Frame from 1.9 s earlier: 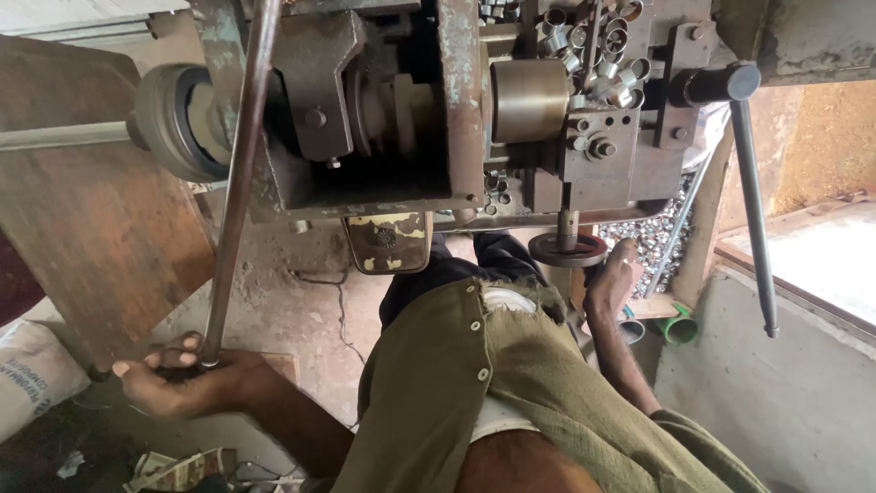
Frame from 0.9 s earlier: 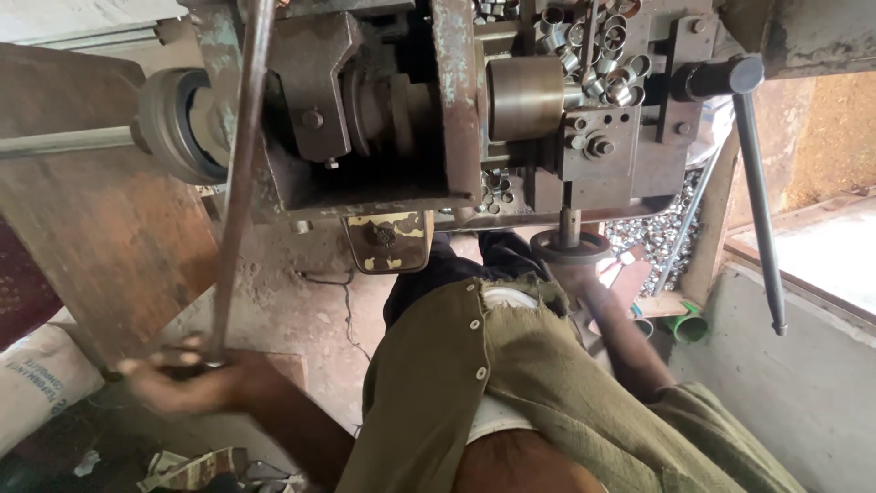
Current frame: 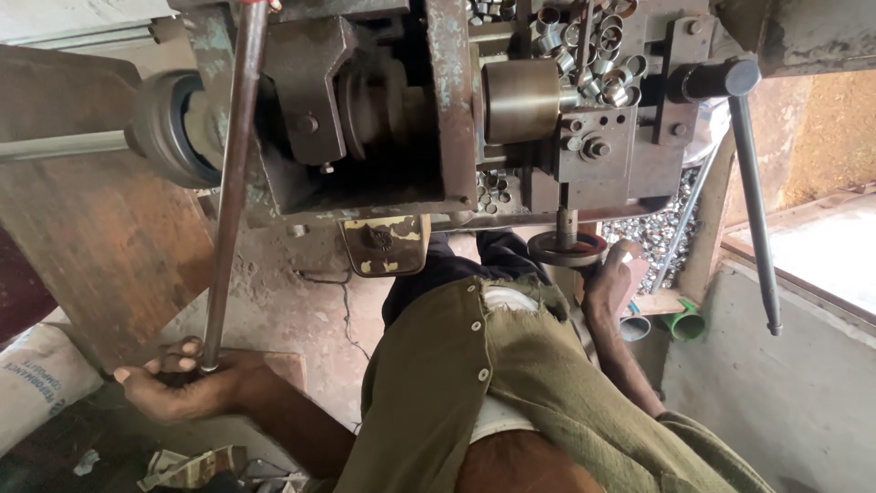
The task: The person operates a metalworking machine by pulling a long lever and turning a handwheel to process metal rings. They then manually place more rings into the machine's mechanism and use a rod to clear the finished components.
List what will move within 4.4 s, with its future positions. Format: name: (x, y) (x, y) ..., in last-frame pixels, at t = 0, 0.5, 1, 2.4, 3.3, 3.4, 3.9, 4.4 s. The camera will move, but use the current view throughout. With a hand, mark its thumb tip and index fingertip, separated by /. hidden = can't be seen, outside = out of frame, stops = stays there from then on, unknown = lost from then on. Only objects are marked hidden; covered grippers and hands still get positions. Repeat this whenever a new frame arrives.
right hand: (626, 244)/(593, 265) (566, 250)/(554, 259) (550, 268)/(546, 258) (626, 240)/(593, 269) (563, 265)/(554, 261) (537, 256)/(539, 240) (560, 264)/(556, 244) (603, 244)/(572, 248)

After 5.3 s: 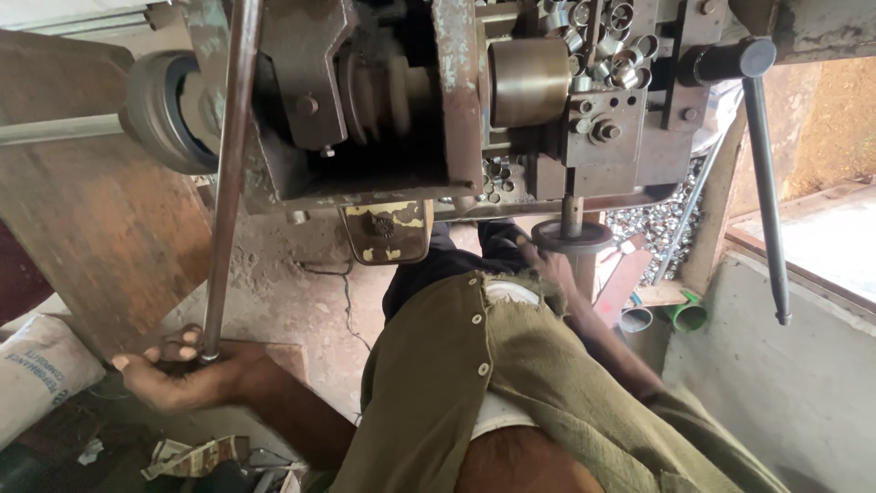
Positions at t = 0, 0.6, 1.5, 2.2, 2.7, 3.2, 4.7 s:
left hand: (181, 338)/(134, 364) (194, 343)/(155, 368) (176, 339)/(121, 369) (184, 337)/(132, 365) (182, 337)/(134, 365) (176, 340)/(124, 369) (170, 339)/(125, 370)
right hand: (533, 241)/(536, 253) (556, 247)/(546, 238) (620, 236)/(584, 242) (612, 235)/(584, 260) (574, 258)/(564, 254) (541, 255)/(543, 247) (529, 241)/(537, 238)

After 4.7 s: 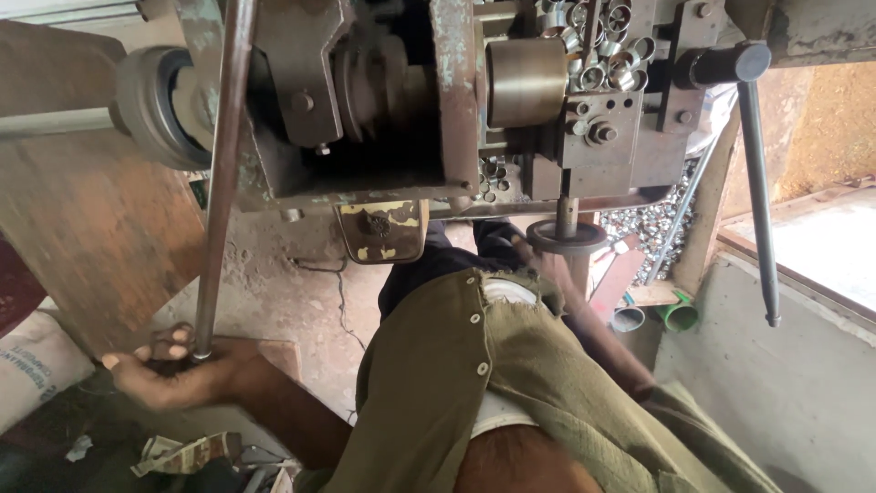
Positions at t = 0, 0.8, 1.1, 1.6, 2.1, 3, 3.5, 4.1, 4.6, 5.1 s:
left hand: (168, 336)/(122, 367) (171, 331)/(111, 364) (165, 334)/(111, 365) (171, 333)/(116, 363) (173, 336)/(120, 365) (193, 345)/(153, 370) (168, 337)/(115, 366) (171, 336)/(117, 364) (173, 339)/(121, 367) (176, 335)/(129, 361)
right hand: (529, 240)/(537, 238) (536, 254)/(535, 244) (562, 249)/(561, 233) (629, 236)/(586, 236) (629, 231)/(589, 255) (550, 243)/(541, 235) (558, 249)/(560, 237) (629, 236)/(589, 244) (631, 231)/(593, 262) (589, 251)/(577, 253)

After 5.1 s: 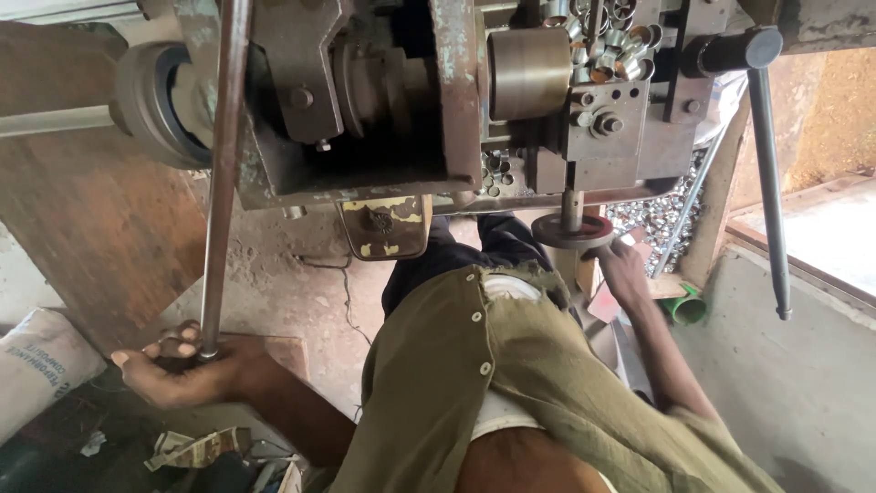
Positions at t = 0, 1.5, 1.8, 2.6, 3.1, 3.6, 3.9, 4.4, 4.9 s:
right hand: (592, 243)/(581, 245) (640, 231)/(593, 237) (638, 226)/(598, 254) (532, 257)/(535, 231) (564, 250)/(561, 233) (607, 231)/(578, 252) (637, 226)/(596, 257) (561, 237)/(558, 235) (544, 256)/(539, 236)

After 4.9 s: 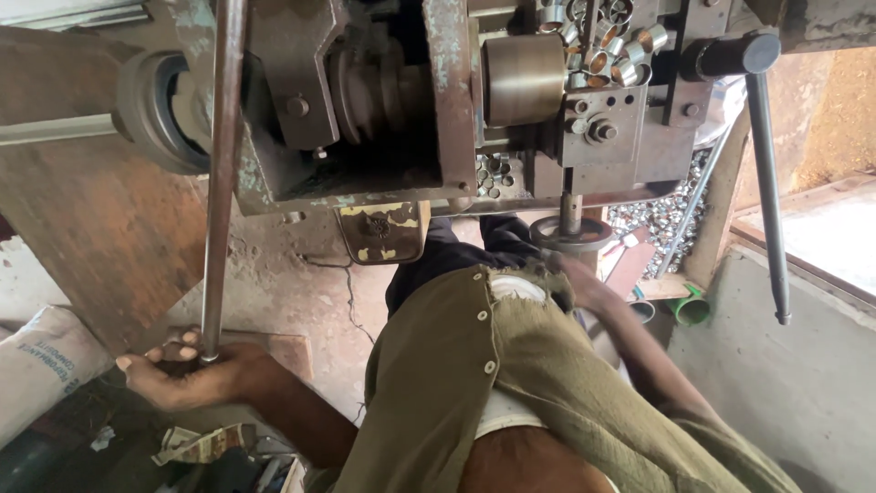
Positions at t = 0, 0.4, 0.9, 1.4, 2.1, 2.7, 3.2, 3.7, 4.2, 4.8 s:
left hand: (180, 337)/(130, 364) (177, 343)/(126, 369) (172, 340)/(126, 368) (177, 341)/(127, 367) (188, 337)/(135, 364) (198, 339)/(154, 366) (176, 335)/(127, 363) (177, 334)/(128, 363) (182, 335)/(132, 362) (183, 336)/(135, 365)
right hand: (545, 259)/(540, 238) (539, 241)/(539, 244) (562, 244)/(553, 237) (631, 230)/(593, 253) (542, 242)/(551, 235) (545, 241)/(540, 229) (579, 245)/(578, 230) (630, 228)/(590, 234) (624, 227)/(591, 252) (561, 267)/(551, 253)

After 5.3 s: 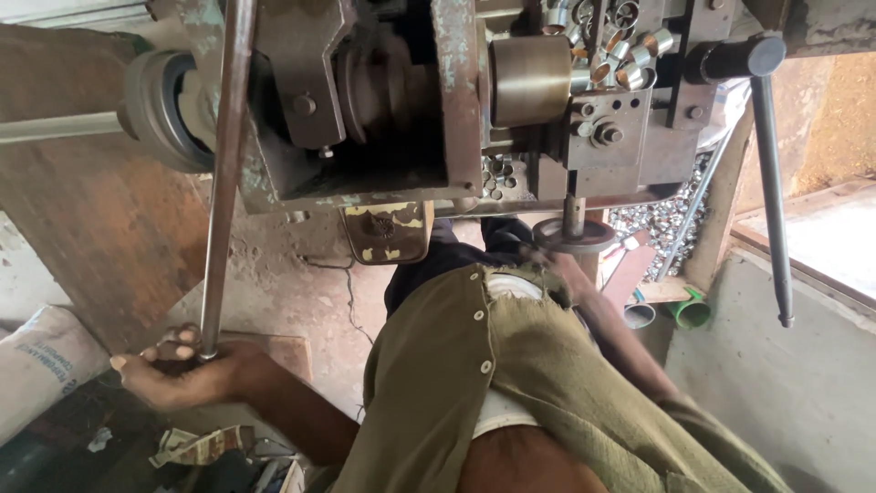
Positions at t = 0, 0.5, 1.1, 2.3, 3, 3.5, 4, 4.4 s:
left hand: (177, 335)/(125, 363) (171, 334)/(122, 363) (173, 336)/(122, 365) (182, 332)/(128, 360) (175, 331)/(120, 362) (173, 335)/(126, 360) (177, 331)/(129, 356) (191, 333)/(147, 361)
right hand: (536, 254)/(542, 247) (568, 242)/(555, 245) (636, 229)/(595, 253) (548, 244)/(541, 240) (618, 232)/(587, 233) (633, 228)/(596, 254) (547, 234)/(553, 234) (532, 242)/(535, 227)

